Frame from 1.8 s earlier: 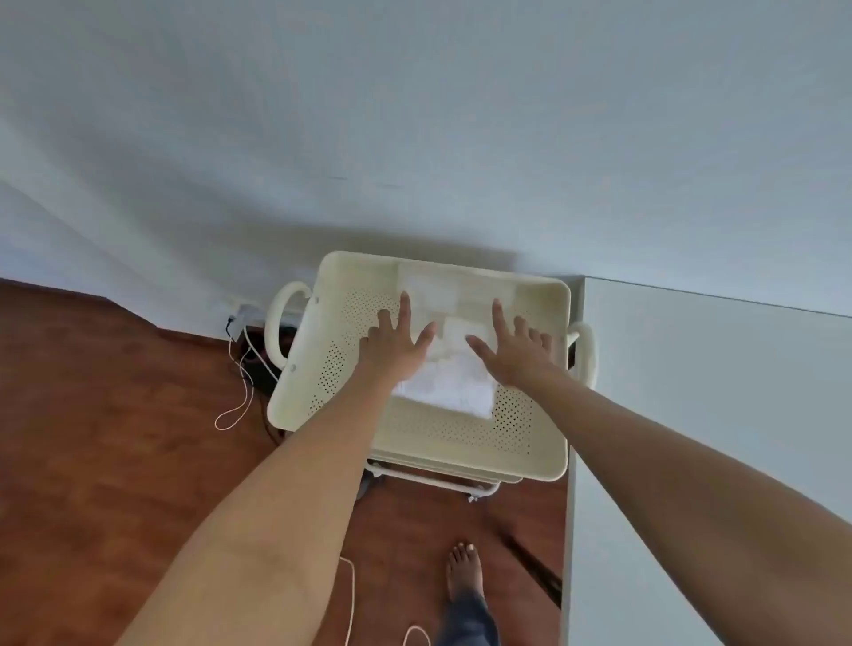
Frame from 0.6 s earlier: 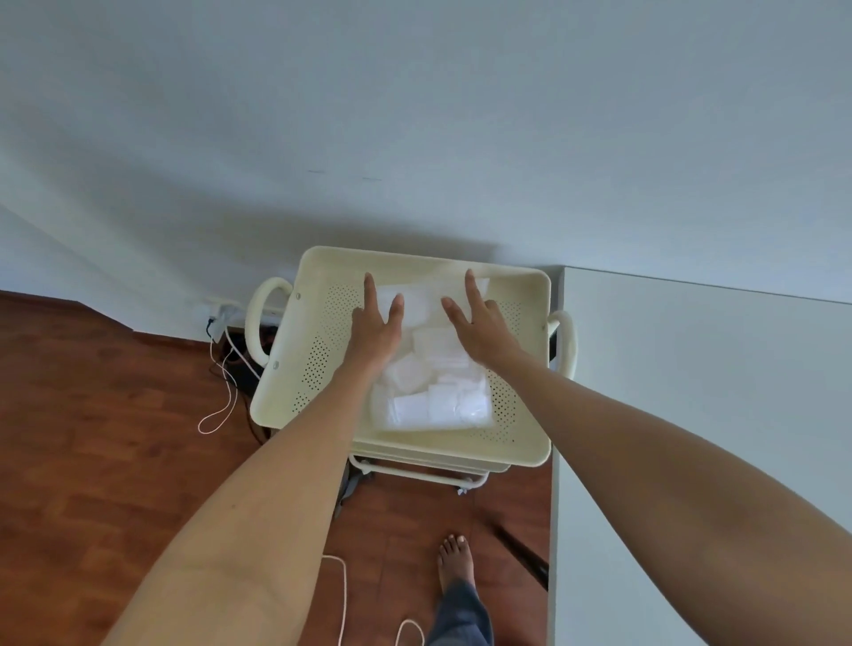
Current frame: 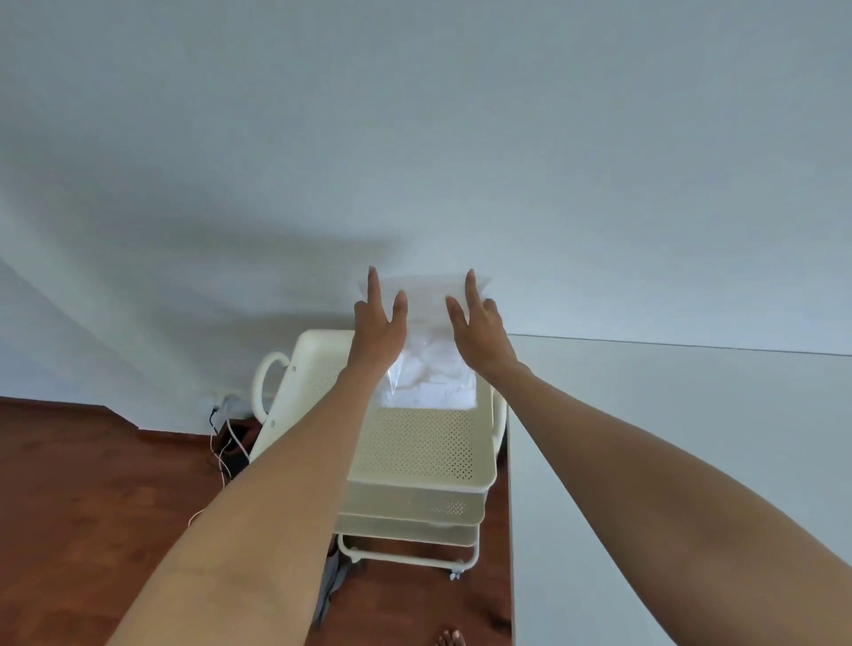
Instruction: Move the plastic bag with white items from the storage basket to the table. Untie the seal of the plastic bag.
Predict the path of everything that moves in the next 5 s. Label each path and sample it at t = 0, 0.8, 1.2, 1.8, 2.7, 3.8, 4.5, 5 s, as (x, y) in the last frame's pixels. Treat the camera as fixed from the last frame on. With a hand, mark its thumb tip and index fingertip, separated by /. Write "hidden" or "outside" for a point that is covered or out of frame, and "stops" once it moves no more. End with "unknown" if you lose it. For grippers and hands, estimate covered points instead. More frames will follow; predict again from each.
clear plastic bag with white items: (429, 345) (659, 422) (700, 523) (709, 538) (703, 556) (706, 543) (713, 545) (705, 544)
left hand: (401, 290)/(371, 267) (650, 375)/(612, 325) (688, 486)/(654, 431) (686, 478)/(664, 421) (716, 506)/(699, 486) (709, 491)/(713, 454) (732, 487)/(717, 479) (740, 478)/(723, 472)
right hand: (451, 298)/(472, 269) (701, 384)/(728, 340) (735, 487)/(767, 442) (749, 507)/(744, 477) (757, 545)/(755, 507) (772, 528)/(747, 490) (768, 510)/(747, 495) (757, 492)/(748, 483)

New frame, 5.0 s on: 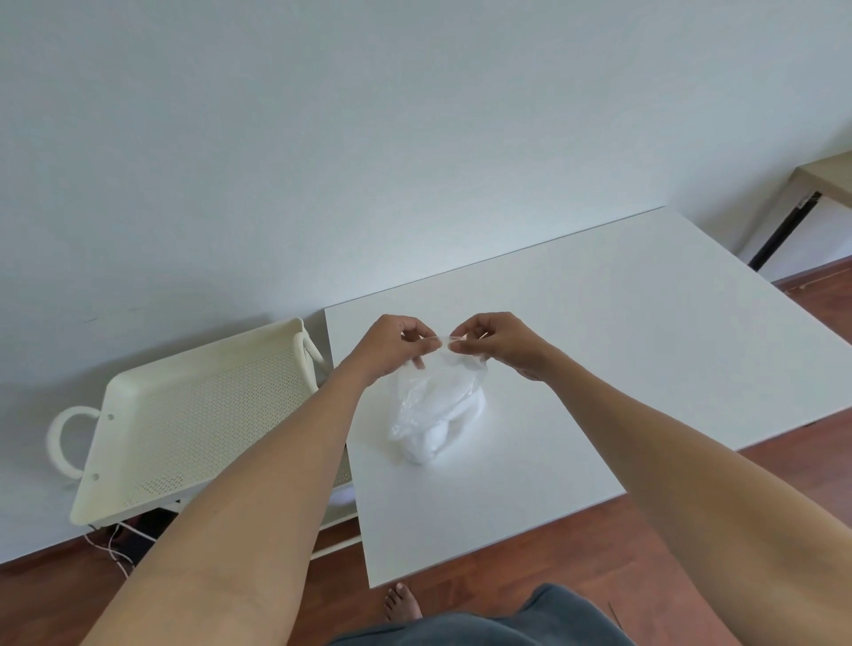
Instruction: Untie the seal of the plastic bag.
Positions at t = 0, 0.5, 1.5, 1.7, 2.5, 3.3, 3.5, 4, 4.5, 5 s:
clear plastic bag with white items: (438, 401) (437, 398) (435, 405) (437, 404) (443, 402) (438, 390) (435, 382) stops
left hand: (441, 342)/(435, 344) (440, 338)/(432, 335) (432, 336)/(422, 338) (429, 340)/(414, 344) (409, 329)/(406, 329) (414, 336)/(410, 337) (405, 327)/(394, 335) (406, 330)/(403, 335) (414, 332)/(413, 334) (419, 331)/(423, 331)
right hand: (452, 347)/(455, 344) (451, 329)/(455, 331) (439, 345)/(452, 340) (438, 345)/(456, 336) (424, 337)/(436, 340) (423, 337)/(431, 335) (418, 333)/(429, 335) (417, 339)/(431, 343) (426, 337)/(429, 336) (435, 337)/(437, 334)

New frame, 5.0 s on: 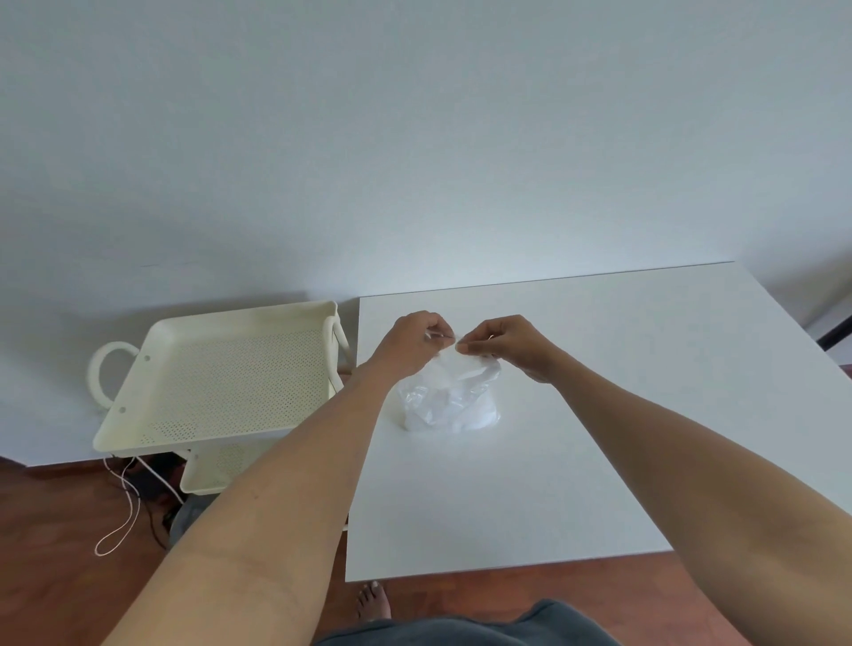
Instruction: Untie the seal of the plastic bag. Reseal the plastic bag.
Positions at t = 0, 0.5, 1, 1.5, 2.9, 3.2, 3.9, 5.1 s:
clear plastic bag with white items: (450, 392) (459, 393) (446, 396) (446, 393) (452, 401) (452, 393) (453, 376) (454, 339)
left hand: (447, 340)/(451, 341) (447, 347)/(444, 347) (437, 340)/(438, 342) (440, 332)/(434, 335) (438, 333)/(430, 320) (420, 322)/(419, 326) (397, 328)/(414, 329) (368, 289)/(370, 277)
right hand: (461, 350)/(464, 348) (469, 347)/(476, 346) (462, 350)/(462, 356) (460, 349)/(466, 355) (462, 337)/(470, 335) (469, 339)/(481, 338) (526, 345)/(508, 330) (537, 289)/(539, 283)

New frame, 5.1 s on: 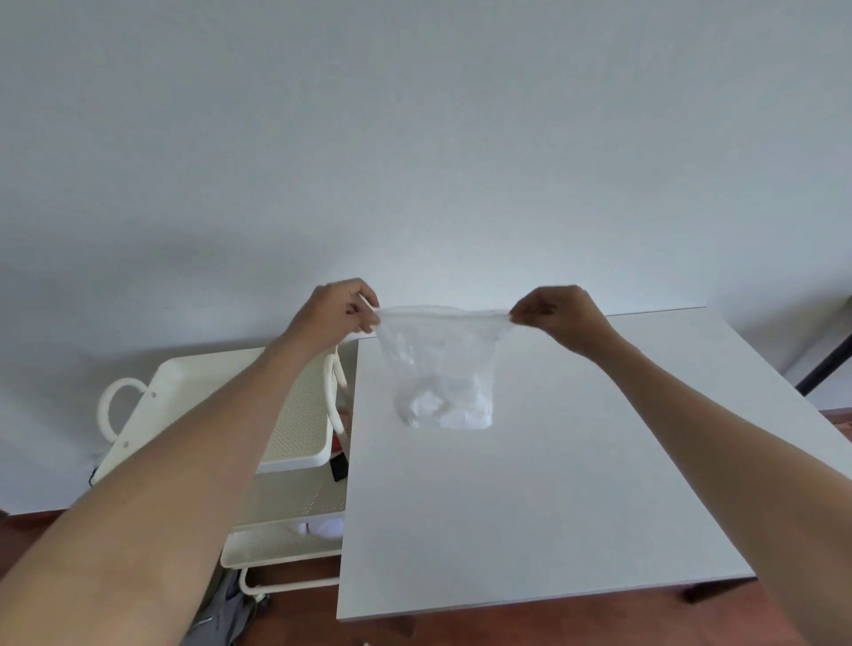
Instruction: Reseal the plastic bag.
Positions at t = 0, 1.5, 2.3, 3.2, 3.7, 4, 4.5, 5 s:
clear plastic bag with white items: (443, 368) (439, 426) (438, 418) (436, 418) (426, 419) stops
left hand: (368, 323)/(370, 313) (374, 378)/(371, 370) (370, 365)/(367, 366) (376, 364)/(372, 363) (366, 363)/(363, 368) (374, 372)/(370, 373) (381, 375)/(378, 377) (386, 375)/(379, 378)
right hand: (517, 323)/(517, 318) (498, 365)/(498, 354) (495, 357)/(493, 363) (492, 355)/(496, 359) (476, 359)/(480, 359) (471, 355)/(475, 360) (467, 361)/(473, 362) (453, 358)/(457, 364)

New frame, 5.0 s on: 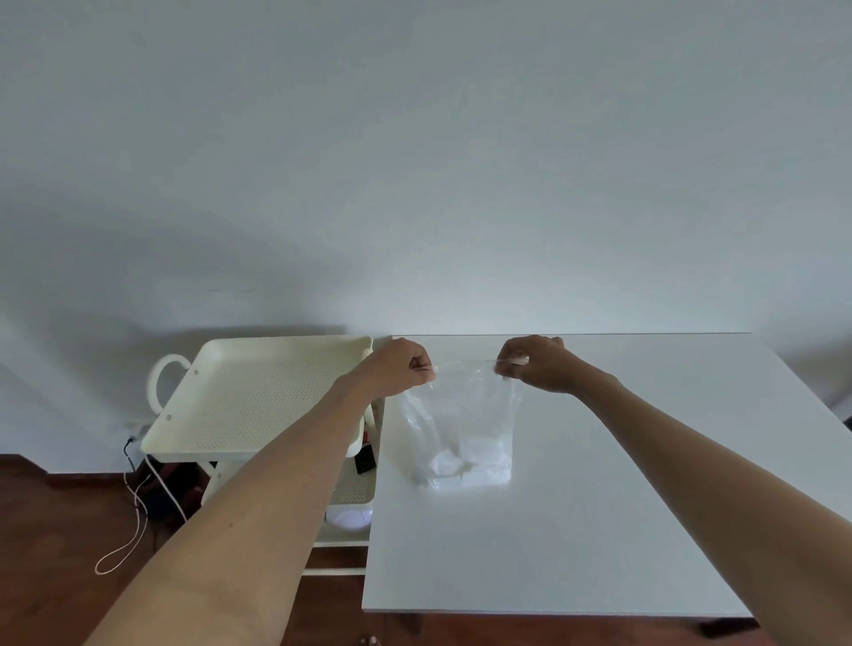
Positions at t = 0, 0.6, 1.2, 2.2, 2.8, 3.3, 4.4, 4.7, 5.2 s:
left hand: (431, 374)/(424, 377) (440, 374)/(434, 376) (440, 376)/(435, 378) (442, 374)/(436, 376) (430, 372)/(427, 374) (423, 372)/(420, 374) (408, 371)/(405, 379) (402, 370)/(408, 377) (400, 366)/(404, 375)
right hand: (498, 363)/(501, 370) (475, 366)/(477, 373) (456, 371)/(462, 375) (463, 375)/(472, 378) (476, 371)/(484, 376) (487, 375)/(495, 381) (523, 371)/(516, 370) (521, 369)/(522, 371) (525, 365)/(523, 370)

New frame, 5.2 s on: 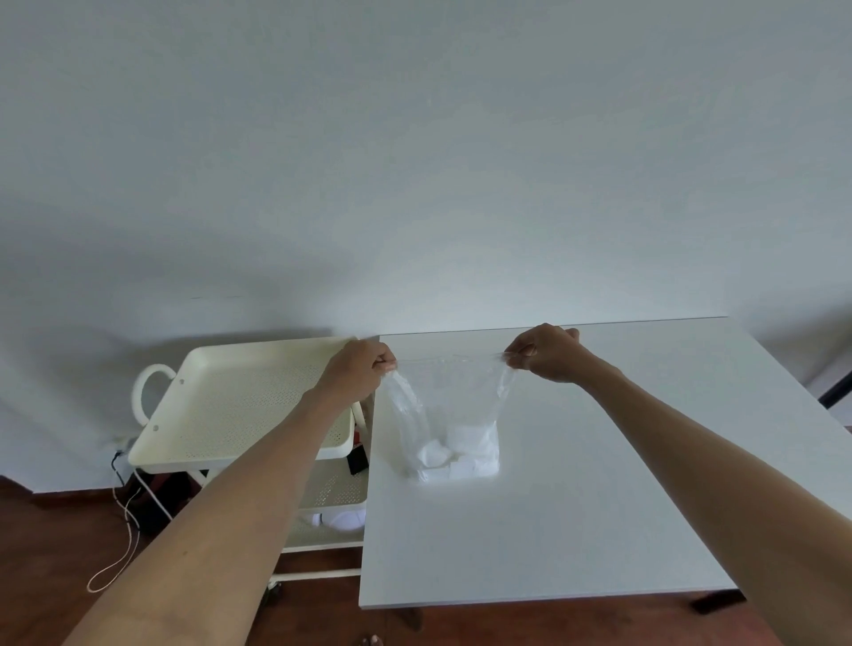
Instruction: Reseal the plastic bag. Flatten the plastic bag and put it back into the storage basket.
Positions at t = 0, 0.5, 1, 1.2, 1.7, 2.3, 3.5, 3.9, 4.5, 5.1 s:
clear plastic bag with white items: (450, 417) (450, 406) (446, 392) (445, 388) (453, 462) (453, 477) (453, 483) (456, 481) (453, 477) (466, 508)
left hand: (386, 364)/(390, 373) (399, 368)/(397, 334) (436, 367)/(398, 317) (448, 367)/(411, 326) (446, 431)/(416, 396) (443, 439)/(434, 416) (442, 445)/(438, 420) (436, 448)/(418, 418) (429, 473)/(406, 452) (460, 523)/(428, 496)
right hand: (508, 357)/(507, 362) (497, 355)/(502, 328) (453, 362)/(480, 316) (449, 378)/(470, 334) (452, 438)/(469, 404) (454, 444)/(457, 418) (452, 445)/(461, 418) (480, 452)/(498, 421) (486, 486)/(501, 453) (490, 530)/(504, 497)

